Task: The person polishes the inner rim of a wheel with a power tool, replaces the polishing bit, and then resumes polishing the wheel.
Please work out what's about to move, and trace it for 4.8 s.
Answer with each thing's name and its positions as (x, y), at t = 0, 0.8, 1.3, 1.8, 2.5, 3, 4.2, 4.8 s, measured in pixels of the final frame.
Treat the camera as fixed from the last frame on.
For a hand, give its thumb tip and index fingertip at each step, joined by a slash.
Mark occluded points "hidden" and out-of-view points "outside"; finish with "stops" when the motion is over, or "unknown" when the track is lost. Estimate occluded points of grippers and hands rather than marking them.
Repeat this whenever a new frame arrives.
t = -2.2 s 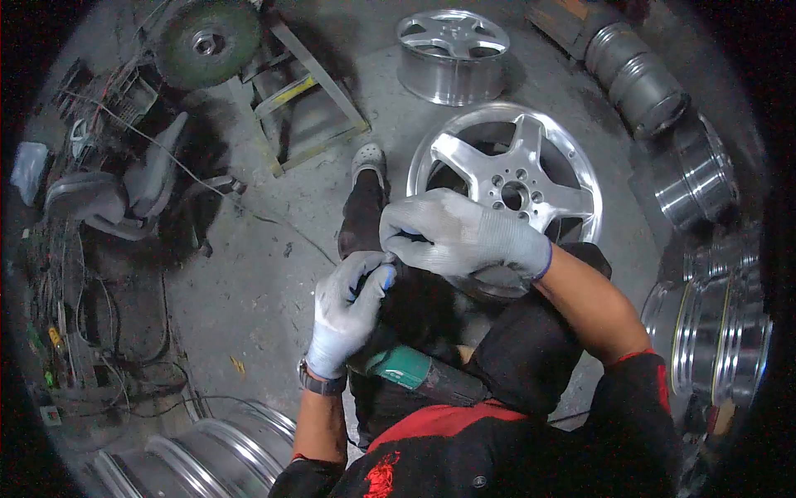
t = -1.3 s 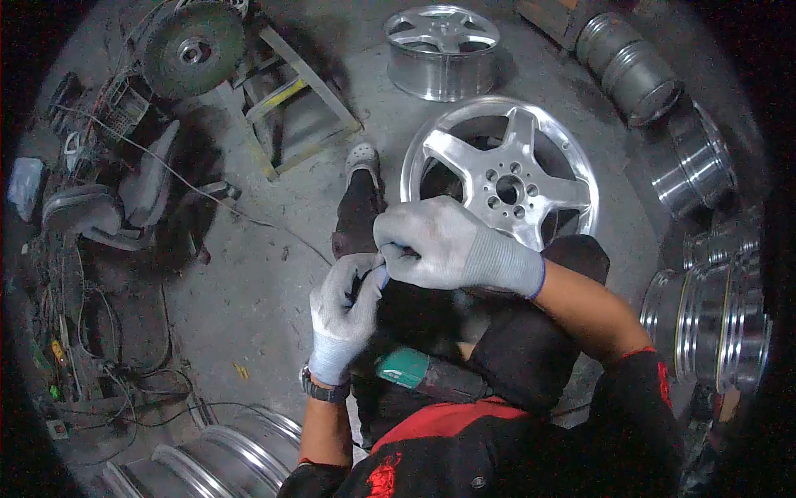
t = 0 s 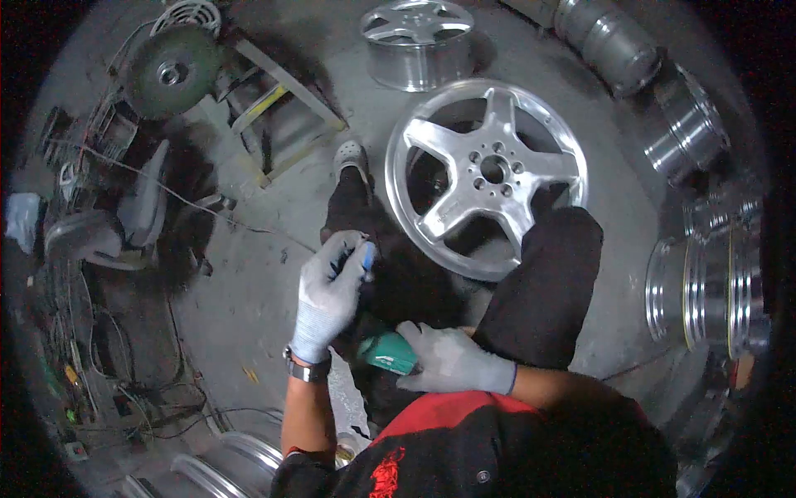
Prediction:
green and silver angle grinder with polishing bit: (389, 352) (462, 287) (588, 280) (588, 319) (484, 309) (516, 295) (473, 287) (467, 279)
left hand: (363, 244)/(362, 243) (474, 382)/(486, 345) (540, 342)/(532, 289) (538, 367)/(538, 308) (446, 284)/(479, 284) (497, 272)/(508, 281) (436, 272)/(461, 284) (417, 265)/(452, 274)
right hand: (402, 376)/(406, 329) (475, 383)/(459, 312) (603, 280)/(590, 248) (579, 361)/(567, 278) (493, 331)/(496, 275) (526, 316)/(526, 265) (499, 284)/(488, 258) (494, 279)/(482, 249)

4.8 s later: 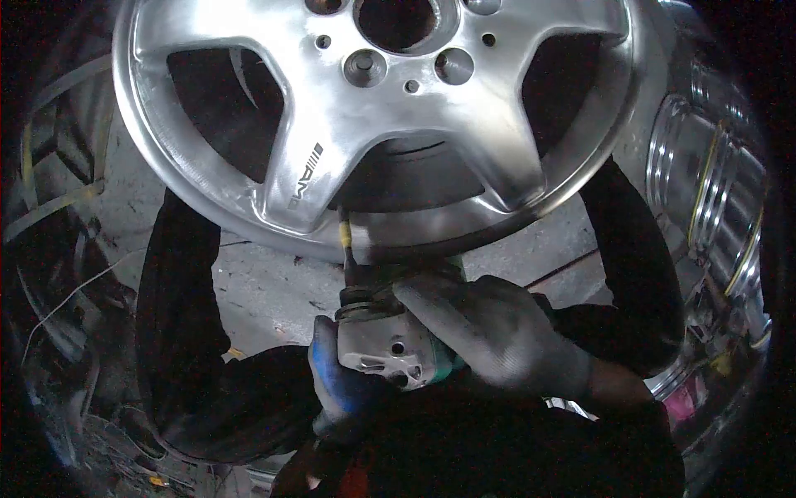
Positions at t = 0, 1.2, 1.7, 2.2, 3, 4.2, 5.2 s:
green and silver angle grinder with polishing bit: (398, 346) (373, 353) (438, 347) (366, 355) (359, 362) (414, 352) (376, 351)
left hand: (301, 313)/(368, 292) (293, 325)/(348, 304) (405, 316)/(414, 295) (293, 325)/(342, 308) (298, 347)/(314, 310) (357, 321)/(390, 300) (314, 326)/(336, 297)
right hand: (451, 340)/(413, 282) (431, 354)/(396, 294) (492, 349)/(469, 297) (428, 351)/(388, 296) (420, 360)/(390, 316) (465, 366)/(442, 302) (424, 373)/(400, 296)

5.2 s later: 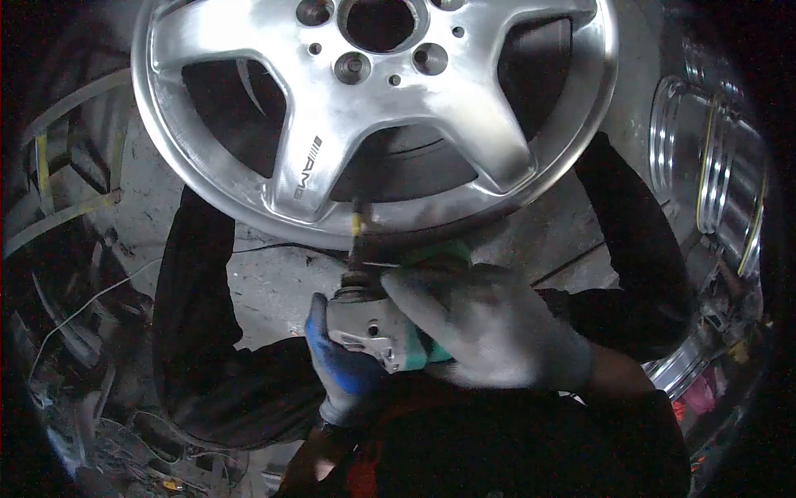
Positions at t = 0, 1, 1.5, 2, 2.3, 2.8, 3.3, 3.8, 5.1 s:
green and silver angle grinder with polishing bit: (379, 331) (365, 335) (446, 330) (376, 342) (414, 343) (389, 348) (409, 348) (395, 343) (368, 341)
left hand: (321, 310)/(343, 284) (316, 317)/(319, 287) (409, 300)/(426, 279) (320, 321)/(349, 296) (352, 315)/(385, 289) (330, 315)/(369, 294) (344, 320)/(378, 297) (331, 327)/(357, 290) (308, 317)/(342, 289)
right hand: (427, 351)/(398, 270) (421, 348)/(387, 279) (497, 337)/(474, 289) (432, 351)/(399, 290) (460, 363)/(432, 289) (441, 351)/(415, 301) (455, 364)/(428, 306) (441, 370)/(406, 289) (420, 359)/(387, 285)

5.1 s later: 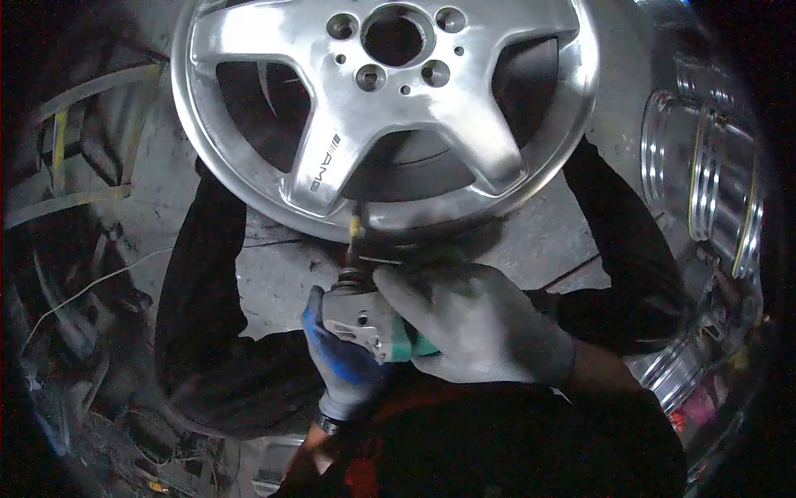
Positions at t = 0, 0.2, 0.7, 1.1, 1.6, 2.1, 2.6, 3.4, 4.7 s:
green and silver angle grinder with polishing bit: (372, 322) (405, 320) (392, 332) (372, 339) (427, 338) (427, 340) (355, 343) (354, 346) (358, 339)
left hand: (316, 300)/(349, 277) (345, 297)/(373, 276) (357, 313)/(366, 288) (324, 311)/(357, 291) (384, 310)/(403, 289) (376, 318)/(403, 296) (303, 312)/(341, 289) (296, 316)/(338, 302) (291, 316)/(331, 289)
right hand: (422, 342)/(393, 264) (447, 343)/(423, 273) (438, 358)/(410, 282) (422, 358)/(391, 286) (469, 348)/(453, 292) (469, 343)/(446, 296) (407, 345)/(377, 296) (409, 351)/(382, 297) (409, 343)/(384, 285)

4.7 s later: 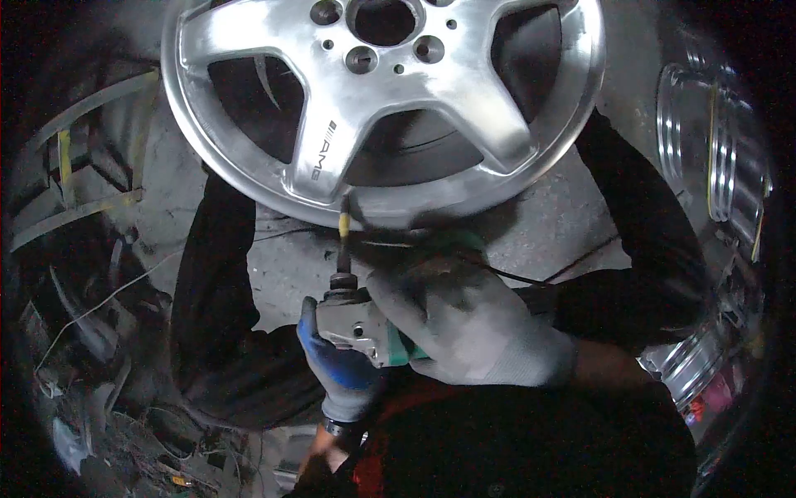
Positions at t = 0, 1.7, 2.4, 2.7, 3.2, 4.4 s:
green and silver angle grinder with polishing bit: (366, 330) (414, 338) (395, 338) (364, 338) (381, 349) (407, 341)
left hand: (299, 308)/(338, 279) (365, 330)/(365, 297) (349, 321)/(361, 302) (298, 327)/(331, 302) (327, 314)/(370, 298) (351, 317)/(377, 287)
right hand: (418, 333)/(388, 274) (454, 361)/(419, 277) (443, 351)/(408, 276) (420, 345)/(388, 285) (442, 351)/(414, 298) (444, 376)/(420, 299)

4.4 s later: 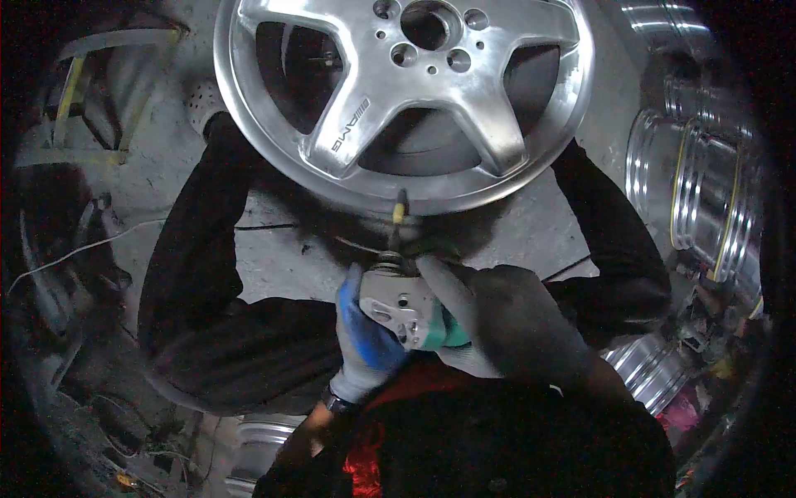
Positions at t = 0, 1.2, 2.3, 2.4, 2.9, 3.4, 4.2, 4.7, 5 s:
green and silver angle grinder with polishing bit: (410, 309) (352, 309) (363, 308) (379, 310) (377, 305) (375, 305) (358, 300) (371, 299) (358, 299)
left hand: (354, 283)/(379, 259) (299, 295)/(320, 259) (303, 281)/(332, 251) (339, 293)/(350, 258) (313, 280)/(341, 253) (312, 280)/(344, 252) (294, 277)/(321, 247) (327, 286)/(341, 253) (300, 275)/(335, 248)
right hand: (446, 346)/(431, 262) (401, 342)/(375, 258) (401, 336)/(381, 260) (411, 341)/(396, 261) (409, 328)/(394, 255) (410, 330)/(393, 256) (400, 326)/(383, 255) (404, 327)/(392, 249) (400, 331)/(385, 254)

